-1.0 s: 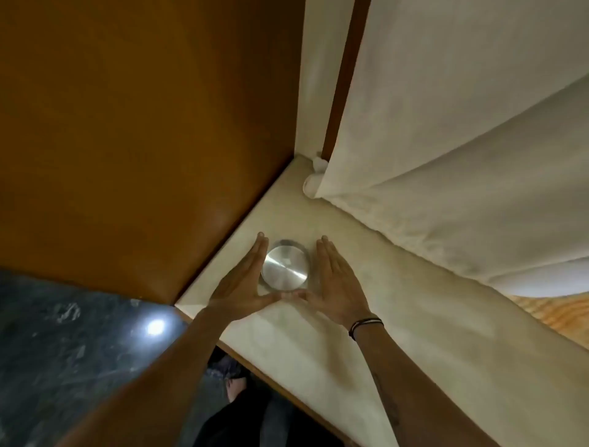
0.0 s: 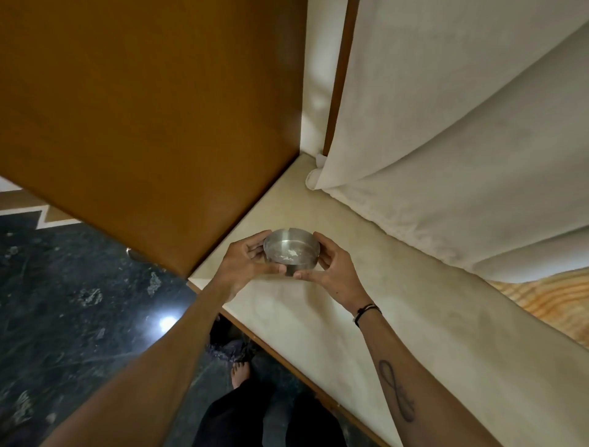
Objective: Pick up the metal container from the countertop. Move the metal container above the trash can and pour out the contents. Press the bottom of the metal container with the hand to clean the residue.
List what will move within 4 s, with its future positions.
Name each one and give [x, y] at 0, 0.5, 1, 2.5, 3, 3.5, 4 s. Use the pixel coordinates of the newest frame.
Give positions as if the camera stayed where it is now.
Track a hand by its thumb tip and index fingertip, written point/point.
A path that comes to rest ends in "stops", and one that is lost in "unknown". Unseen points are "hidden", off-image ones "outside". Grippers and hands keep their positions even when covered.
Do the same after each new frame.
round metal container: [292, 251] [208, 327] [174, 361] [231, 332] [234, 331] stops
left hand: [288, 273]/[280, 236] [190, 354]/[197, 313] [152, 374]/[165, 348] [223, 313]/[226, 321] [221, 318]/[229, 324] [219, 320]/[229, 325] [188, 390]/[186, 393]
right hand: [295, 280]/[309, 238] [209, 360]/[222, 313] [166, 391]/[195, 346] [237, 325]/[244, 321] [227, 354]/[225, 328] [224, 353]/[222, 328] [229, 352]/[220, 331]

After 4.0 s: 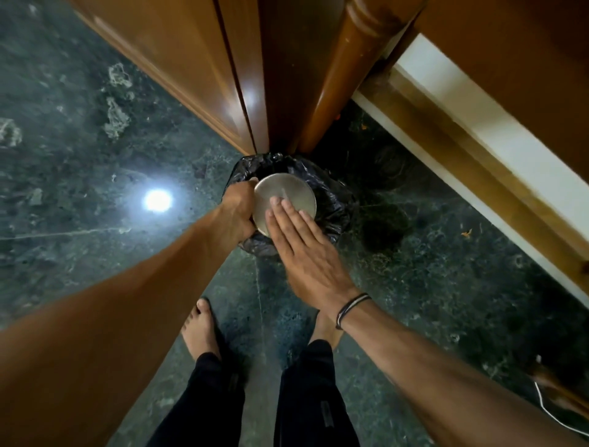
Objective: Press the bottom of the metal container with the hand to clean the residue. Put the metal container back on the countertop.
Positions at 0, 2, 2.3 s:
round metal container: [284, 205] [277, 220] [235, 240]
left hand: [205, 306]/[201, 306] [248, 183]/[264, 194] [147, 106]/[208, 186]
right hand: [292, 247]/[274, 202] [268, 213]/[324, 163] outside/[276, 136]

